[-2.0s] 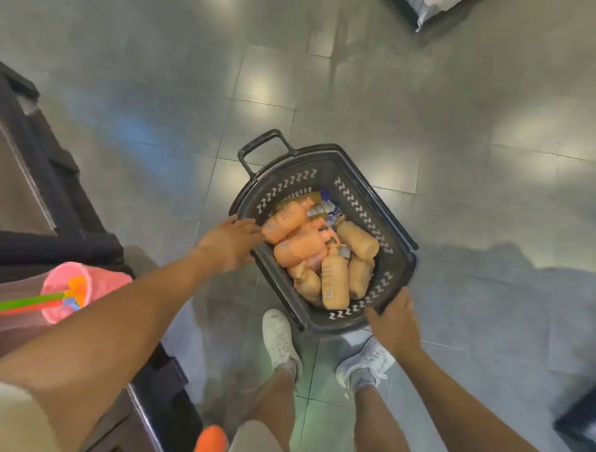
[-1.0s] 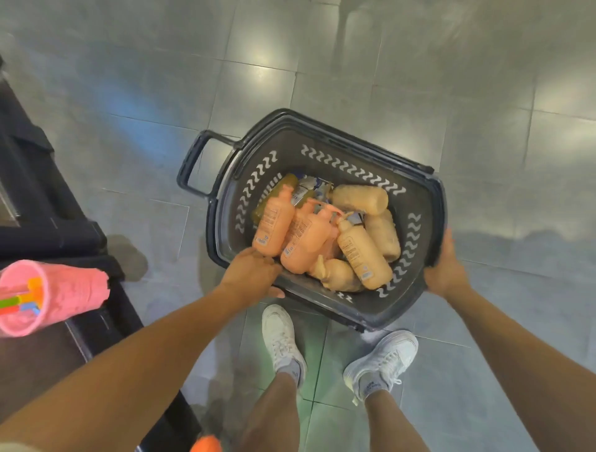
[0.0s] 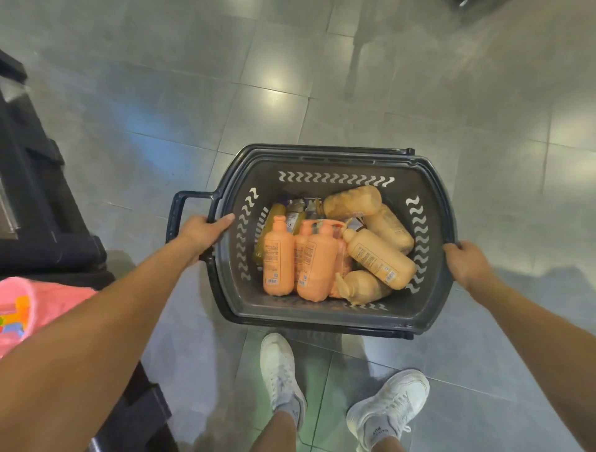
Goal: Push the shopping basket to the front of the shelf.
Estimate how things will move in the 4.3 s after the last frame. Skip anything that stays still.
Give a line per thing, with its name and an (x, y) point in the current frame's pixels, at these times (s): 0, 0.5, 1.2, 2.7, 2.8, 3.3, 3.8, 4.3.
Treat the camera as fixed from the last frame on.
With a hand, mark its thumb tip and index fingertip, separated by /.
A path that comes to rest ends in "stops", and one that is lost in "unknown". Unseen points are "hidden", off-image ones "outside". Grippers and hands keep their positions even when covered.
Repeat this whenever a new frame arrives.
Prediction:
black shopping basket: (331, 240) (330, 254) outside hidden hidden hidden hidden hidden
left hand: (231, 216)/(222, 232) (234, 226)/(221, 245) outside unknown
right hand: (447, 247)/(445, 256) (442, 244)/(441, 263) outside unknown

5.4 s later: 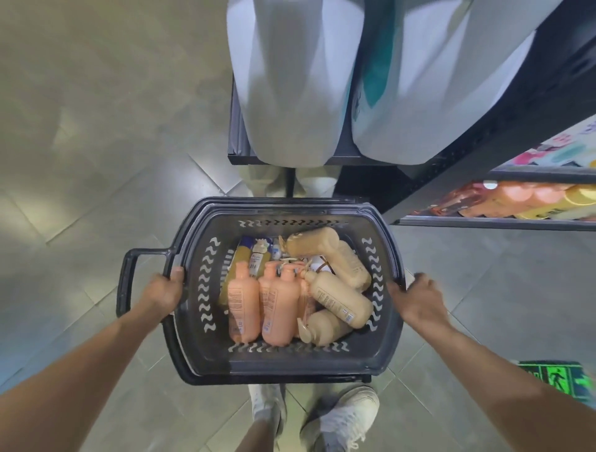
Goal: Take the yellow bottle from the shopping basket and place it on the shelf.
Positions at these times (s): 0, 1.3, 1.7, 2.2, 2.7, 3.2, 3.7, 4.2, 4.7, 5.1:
yellow pump bottle: (339, 298) (345, 292) (336, 298) (250, 300) (237, 309) (245, 319) hidden hidden hidden hidden
yellow pump bottle: (326, 327) (326, 327) (326, 327) (323, 327) (323, 322) (390, 324) hidden hidden hidden hidden
left hand: (177, 267)/(171, 287) (294, 272)/(281, 259) (337, 274)/(332, 269) (253, 291)/(246, 272) (244, 305)/(235, 278) (269, 318)/(245, 265) unknown
right hand: (391, 279)/(410, 281) (343, 325)/(356, 289) (334, 337)/(343, 292) (341, 342)/(330, 301) (332, 333)/(317, 300) (363, 354)/(388, 292) unknown

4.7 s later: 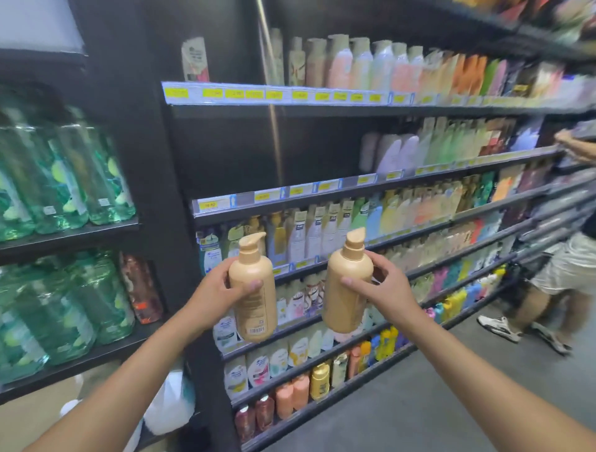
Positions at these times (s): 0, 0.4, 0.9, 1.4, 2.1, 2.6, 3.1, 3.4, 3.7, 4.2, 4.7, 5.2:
yellow pump bottle: (253, 294) (315, 228) (340, 188) (355, 181) (345, 178) (347, 179) (348, 180) (354, 176) (370, 166) (387, 159) (399, 158) (412, 161)
yellow pump bottle: (346, 288) (385, 226) (395, 182) (409, 165) (381, 142) (369, 150) (369, 150) (379, 146) (392, 138) (390, 141) (387, 143) (358, 155)
left hand: (264, 280)/(257, 259) (325, 215)/(319, 200) (352, 170)/(343, 162) (367, 162)/(354, 158) (363, 156)/(339, 160) (365, 157)/(341, 160) (367, 159)/(343, 161) (372, 153)/(352, 156) (390, 140)/(373, 145) (401, 144)/(382, 140) (397, 145)/(383, 137) (361, 158)/(350, 153)
right hand: (347, 279)/(357, 249) (384, 222)/(393, 204) (397, 180)/(401, 165) (409, 148)/(396, 152) (372, 154)/(369, 130) (363, 154)/(362, 141) (365, 150)/(372, 145) (375, 150)/(373, 144) (391, 170)/(373, 168) (396, 169)/(399, 157) (407, 165)/(407, 148) (414, 171)/(419, 153)

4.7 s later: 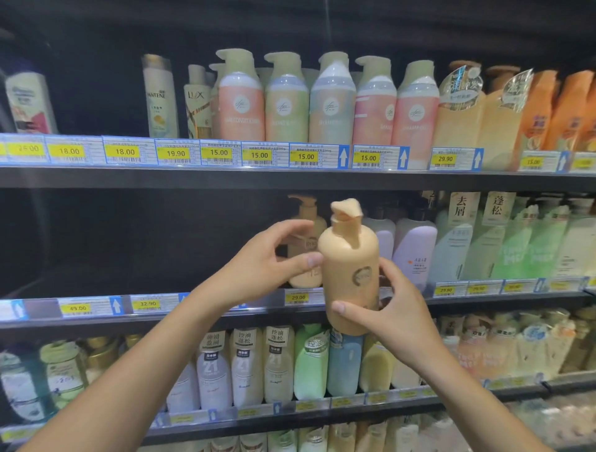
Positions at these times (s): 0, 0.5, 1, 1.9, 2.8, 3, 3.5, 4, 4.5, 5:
yellow pump bottle: (350, 276) (391, 283) (386, 273) (325, 253) (327, 250) (327, 256) (327, 256) hidden hidden hidden
yellow pump bottle: (306, 247) (309, 246) (317, 240) (310, 227) (310, 227) (310, 227) (310, 227) hidden hidden hidden
left hand: (319, 255)/(314, 229) (310, 253)/(299, 240) (312, 243)/(298, 225) (319, 247)/(318, 229) (318, 246)/(309, 230) (277, 260)/(273, 237) outside/(7, 392) outside outside outside
right hand: (336, 307)/(356, 261) (370, 318)/(395, 274) (367, 310)/(389, 263) (318, 277)/(345, 239) (322, 277)/(346, 246) (321, 279)/(332, 265) outside/(81, 385) outside outside outside

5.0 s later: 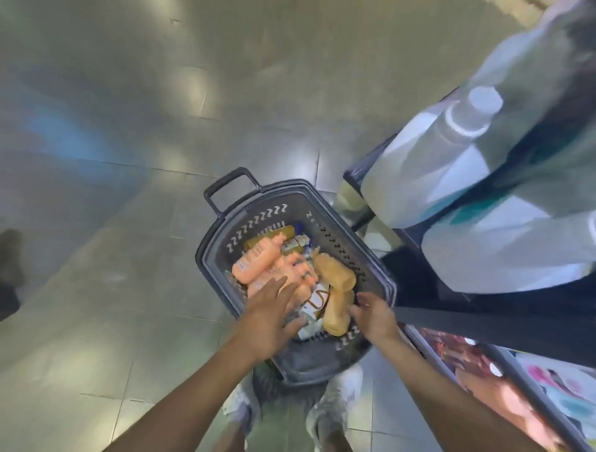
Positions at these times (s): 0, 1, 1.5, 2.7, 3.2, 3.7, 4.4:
yellow pump bottle: (333, 271) (337, 284) (318, 287) (259, 295) (247, 269) (346, 279) hidden
yellow bottle with black pump: (337, 311) (337, 311) (337, 311) (337, 309) (333, 285) hidden hidden
left hand: (305, 315)/(295, 279) (291, 265)/(294, 272) (317, 256)/(320, 260) (256, 267)/(264, 267) (253, 229)/(265, 233) unknown
right hand: (351, 308)/(355, 299) (344, 291)/(345, 303) (319, 311)/(324, 309) (324, 296)/(353, 285) (325, 279)/(350, 244) unknown

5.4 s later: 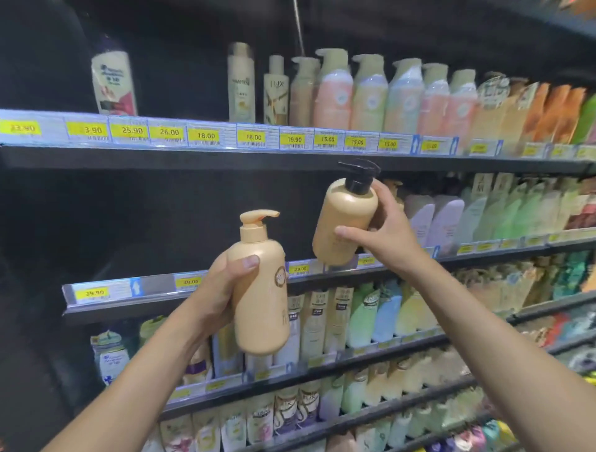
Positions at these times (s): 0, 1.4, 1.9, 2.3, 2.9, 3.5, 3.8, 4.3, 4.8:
yellow pump bottle: (258, 293) (305, 248) (352, 227) (368, 220) (359, 224) (347, 228) stops
yellow bottle with black pump: (344, 220) (326, 198) stops
left hand: (259, 261)/(276, 254) (317, 232)/(313, 213) (376, 210)/(366, 187) (364, 224)/(364, 190) (354, 229)/(358, 198) (341, 215)/(337, 197) (341, 215)/(337, 197) (343, 217)/(339, 197) (343, 220)/(337, 196)
right hand: (334, 233)/(355, 184) (345, 228)/(343, 208) (348, 270)/(349, 228) (345, 245)/(364, 213) (343, 253)/(360, 223) (343, 249)/(360, 224) (343, 250)/(360, 225) (343, 249)/(358, 228) (342, 248)/(354, 232)

